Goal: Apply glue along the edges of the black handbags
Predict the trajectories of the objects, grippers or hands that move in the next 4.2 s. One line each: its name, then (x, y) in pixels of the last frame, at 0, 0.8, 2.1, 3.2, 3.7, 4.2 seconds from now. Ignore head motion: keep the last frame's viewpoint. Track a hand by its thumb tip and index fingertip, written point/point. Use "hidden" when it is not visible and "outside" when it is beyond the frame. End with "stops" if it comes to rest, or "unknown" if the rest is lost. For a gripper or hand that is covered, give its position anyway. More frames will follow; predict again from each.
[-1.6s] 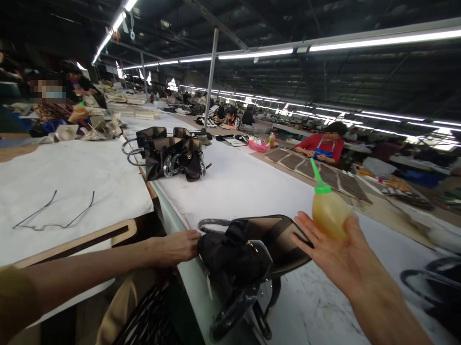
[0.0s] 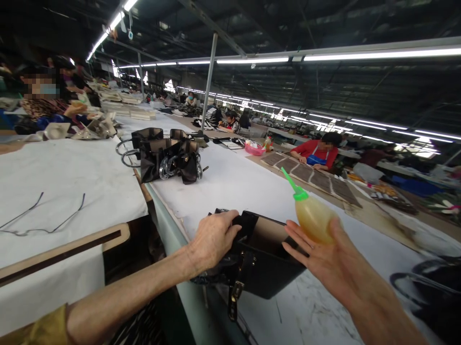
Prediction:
black handbag: (252, 257) (259, 254) (257, 249) (260, 231) (216, 268) (201, 296)
glue bottle with green nozzle: (313, 217) (315, 220) (314, 221) (335, 237) (367, 284) (343, 285)
left hand: (239, 227)/(238, 225) (260, 228)/(246, 209) unknown
right hand: (325, 217)/(302, 215) (329, 220)/(301, 220) (325, 218)/(301, 217) (346, 236)/(316, 232) (372, 301)/(357, 273) (345, 303)/(343, 274)

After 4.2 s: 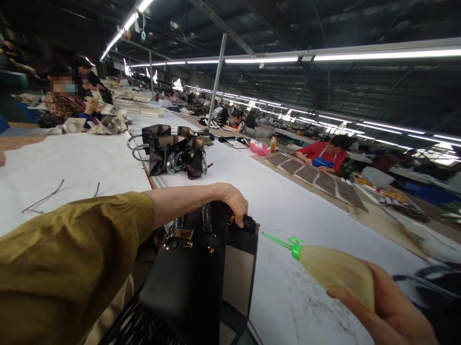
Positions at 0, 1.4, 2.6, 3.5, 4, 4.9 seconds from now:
black handbag: (202, 273) (203, 271) (220, 242) (227, 236) stops
glue bottle with green nozzle: (333, 271) (315, 261) (320, 260) (315, 258) (308, 267) (288, 284)
left hand: (241, 229)/(237, 229) (239, 231)/(236, 229) (250, 219)/(249, 218) (256, 221)/(256, 215) (254, 223)/(255, 215) (253, 226)/(255, 220)
right hand: (333, 284)/(334, 263) (315, 273)/(320, 253) (321, 269)/(320, 254) (317, 267)/(320, 255) (308, 278)/(310, 262) (288, 294)/(291, 280)

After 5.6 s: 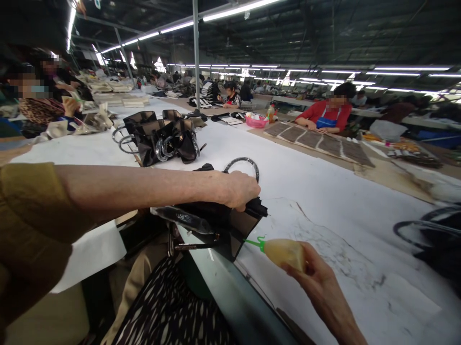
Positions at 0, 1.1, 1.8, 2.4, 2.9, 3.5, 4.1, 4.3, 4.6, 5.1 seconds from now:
black handbag: (216, 217) hidden (220, 208) (218, 211) (218, 213) (216, 215) (214, 219) (214, 219) (213, 220) (212, 222)
glue bottle with green nozzle: (283, 253) (298, 235) (282, 221) (279, 223) (276, 230) (278, 221) (276, 229) (276, 228) (275, 225) (277, 229)
right hand: (284, 259)/(287, 249) (301, 243)/(303, 233) (282, 224)/(285, 219) (278, 224)/(281, 222) (278, 231)/(279, 230) (279, 219)/(282, 222) (278, 228)/(281, 232) (277, 228)/(281, 231) (276, 224)/(282, 230) (280, 225)/(281, 229)

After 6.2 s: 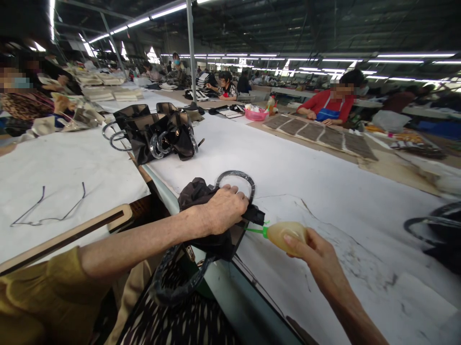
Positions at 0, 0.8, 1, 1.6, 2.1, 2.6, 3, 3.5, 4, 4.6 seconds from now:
glue bottle with green nozzle: (286, 236) (289, 248) (291, 251) (287, 238) (290, 249) (295, 268) (302, 270) (297, 273) (301, 277) (302, 292)
right hand: (288, 234)/(289, 237) (292, 245)/(292, 247) (296, 250)/(295, 252) (289, 234)/(288, 236) (295, 248)/(294, 251) (303, 266)/(291, 261) (310, 266)/(295, 263) (306, 270)/(288, 261) (310, 275)/(297, 272) (309, 291)/(298, 284)

